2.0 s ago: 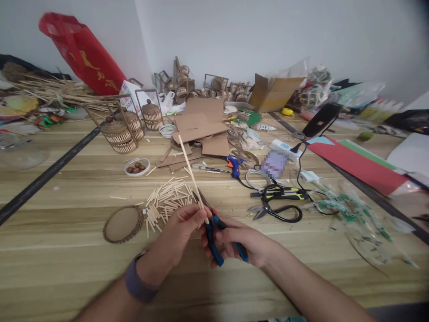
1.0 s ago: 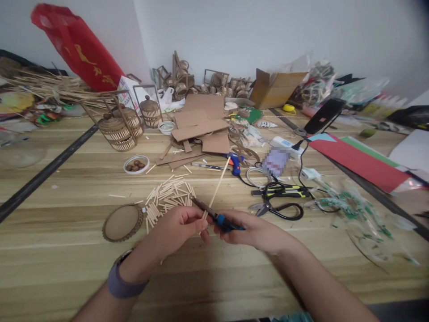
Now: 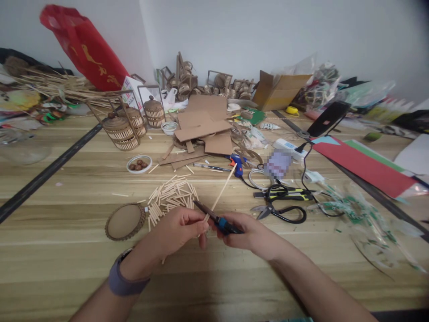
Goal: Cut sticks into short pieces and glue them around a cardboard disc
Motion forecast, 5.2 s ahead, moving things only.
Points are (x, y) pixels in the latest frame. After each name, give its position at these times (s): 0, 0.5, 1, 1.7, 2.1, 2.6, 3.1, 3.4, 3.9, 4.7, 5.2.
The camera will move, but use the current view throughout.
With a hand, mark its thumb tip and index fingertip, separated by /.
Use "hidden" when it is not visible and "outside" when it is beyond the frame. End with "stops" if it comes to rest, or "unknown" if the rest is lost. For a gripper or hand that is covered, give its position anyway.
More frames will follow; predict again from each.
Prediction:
blue-handled pliers: (222, 224) (221, 221) (222, 222) (222, 223) (223, 217) (228, 210) (225, 214) (226, 213) (228, 224) (225, 227) (217, 224)
long wooden stick: (220, 195) (220, 191) (223, 194) (222, 195) (222, 174) (237, 199) (240, 205) (241, 203) (229, 215) (222, 214) (216, 200)
small bunch of short sticks: (204, 220) (204, 216) (205, 216) (205, 216) (202, 205) hidden hidden hidden hidden hidden hidden
left hand: (215, 224)/(210, 245) (211, 221)/(209, 235) (216, 215)/(205, 239) (215, 216)/(210, 233) (207, 206)/(208, 218) (209, 218)/(210, 229) (204, 223)/(205, 233) (204, 222)/(204, 232) (214, 218)/(216, 235) (215, 225)/(217, 247) (214, 223)/(222, 222)
right hand: (227, 243)/(219, 236) (222, 238)/(219, 233) (227, 242)/(221, 237) (226, 243)/(220, 235) (224, 238)/(215, 227) (224, 213)/(220, 209) (222, 219)/(223, 218) (223, 217)/(222, 218) (224, 230)/(214, 218) (221, 234)/(210, 214) (211, 233)/(209, 206)

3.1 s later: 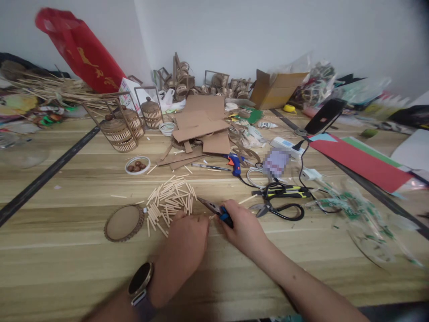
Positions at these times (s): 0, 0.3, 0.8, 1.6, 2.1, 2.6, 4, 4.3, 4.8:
blue-handled pliers: (223, 213) (224, 212) (226, 223) (223, 226) (216, 223) (225, 213) (225, 221) stops
long wooden stick: (238, 204) (239, 202) (227, 214) (220, 213) (214, 199) (199, 190) (217, 202) (217, 204) (221, 201)
small bunch of short sticks: hidden hidden hidden hidden hidden (193, 203) (206, 217) stops
left hand: (203, 223)/(204, 232) (202, 222)/(203, 232) (212, 217)/(214, 234) (214, 224)/(216, 246) (212, 222)/(221, 221) (202, 201)/(202, 210) (215, 219)/(215, 230) (216, 219)/(215, 231) (216, 220)/(214, 234)
right hand: (221, 218)/(221, 217) (221, 216)/(221, 217) (222, 229)/(212, 217) (219, 233)/(208, 213) (209, 232)/(207, 206) (213, 224)/(213, 213) (215, 231)/(212, 231) (214, 232)/(212, 233) (215, 234)/(218, 235)

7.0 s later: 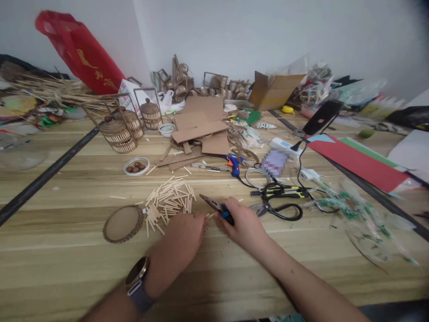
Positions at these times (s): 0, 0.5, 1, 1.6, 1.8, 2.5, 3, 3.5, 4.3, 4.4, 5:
blue-handled pliers: (224, 212) (234, 206) (224, 222) (222, 226) (225, 221) (219, 217) (216, 218) (219, 217) (225, 220) stops
long wooden stick: (227, 207) (230, 209) (216, 224) (214, 228) (212, 223) (208, 203) (209, 203) (207, 202) (210, 203) (211, 205) (215, 210)
left hand: (202, 217)/(200, 223) (210, 217)/(205, 234) (216, 218)/(214, 235) (215, 228)/(215, 248) (218, 223)/(218, 237) (216, 214)/(216, 220) (217, 216)/(216, 220) (216, 213)/(215, 219) (212, 215)/(214, 224) (213, 216)/(214, 226) (215, 222)/(215, 234)
right hand: (219, 213)/(221, 213) (220, 212)/(225, 216) (221, 230)/(208, 214) (222, 235)/(205, 219) (219, 226)/(207, 210) (206, 231)/(211, 199) (208, 230)/(210, 200) (204, 234)/(209, 200) (216, 227)/(210, 226) (216, 228)/(211, 230) (214, 232)/(212, 230)

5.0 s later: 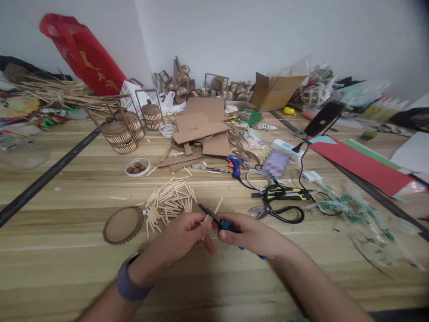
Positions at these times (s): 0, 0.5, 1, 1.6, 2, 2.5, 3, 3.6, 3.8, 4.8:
blue-handled pliers: (225, 225) (225, 227) (223, 223) (225, 225) (226, 227) (228, 216) (224, 213) (222, 217) (229, 212) (224, 218)
long wooden stick: (215, 212) (217, 212) (215, 209) (216, 210) (217, 211) (207, 198) (213, 217) (212, 220) (215, 216) hidden
small bunch of short sticks: (206, 222) (208, 220) (206, 216) (207, 217) (207, 217) (199, 207) hidden hidden hidden (207, 223)
left hand: (215, 224)/(215, 236) (215, 222)/(210, 239) (209, 216)/(204, 232) (212, 216)/(211, 232) (212, 217)/(209, 234) (202, 208)/(199, 227) (202, 220)/(209, 217) (196, 231)/(202, 234) (206, 225)/(207, 230) (216, 216)/(216, 234)
right hand: (214, 234)/(212, 233) (215, 240)/(212, 232) (212, 232)/(210, 229) (213, 234)/(209, 231) (213, 237)/(216, 234) (217, 224)/(216, 221) (221, 215)/(219, 212) (219, 220)/(221, 220) (221, 212)/(226, 217) (214, 225)/(211, 211)

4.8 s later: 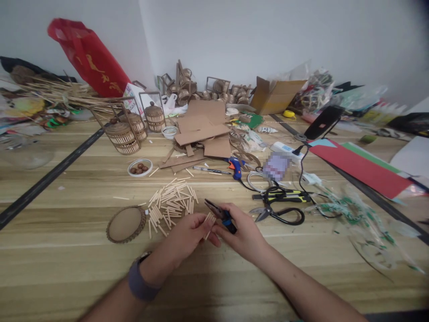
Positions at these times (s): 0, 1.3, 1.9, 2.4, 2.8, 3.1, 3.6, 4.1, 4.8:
blue-handled pliers: (226, 218) (228, 215) (228, 212) (230, 209) (239, 202) (243, 199) (245, 215) (245, 211) (245, 211)
small bunch of short sticks: (209, 224) (203, 215) (188, 211) (190, 210) hidden hidden hidden hidden hidden
left hand: (218, 217)/(218, 235) (210, 207)/(210, 223) (197, 203)/(199, 205) (199, 204)/(201, 207) (217, 226)/(220, 229) (222, 237)/(228, 234) (205, 226)/(207, 230) (202, 237)/(204, 237) (199, 232)/(199, 230)
right hand: (215, 226)/(212, 212) (211, 224)/(214, 197) (215, 218)/(215, 202) (219, 214)/(217, 208) (228, 204)/(225, 199) (233, 200)/(231, 195) (240, 206)/(240, 200) (220, 179)/(217, 179) (178, 188)/(179, 182)

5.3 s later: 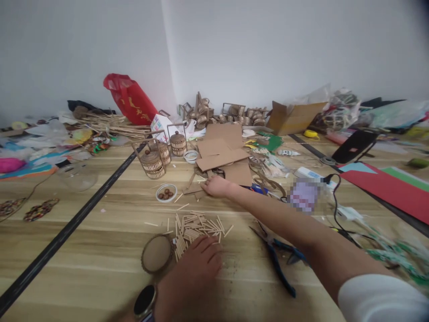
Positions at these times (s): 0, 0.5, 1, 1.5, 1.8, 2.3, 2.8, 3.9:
pile of short cut sticks: (195, 232) (195, 232) (195, 232) (195, 232) (195, 232) (195, 232) (195, 232) (183, 234)
brown cardboard strips: (203, 185) (204, 177) (203, 171) (204, 170) (202, 171) (203, 170) (208, 177) (208, 177)
left hand: (217, 261)/(221, 259) (212, 243)/(217, 243) (211, 229)/(213, 233) (214, 186)/(212, 181) (200, 197)/(199, 202) (203, 189)/(202, 190) (188, 200)/(187, 206) (187, 265)/(192, 265)
right hand: (208, 190)/(205, 187) (212, 178)/(210, 176) (208, 174)/(208, 171) (209, 173)/(209, 167) (209, 174)/(209, 168) (211, 173)/(211, 168) (197, 205)/(197, 199) (206, 227)/(197, 220)

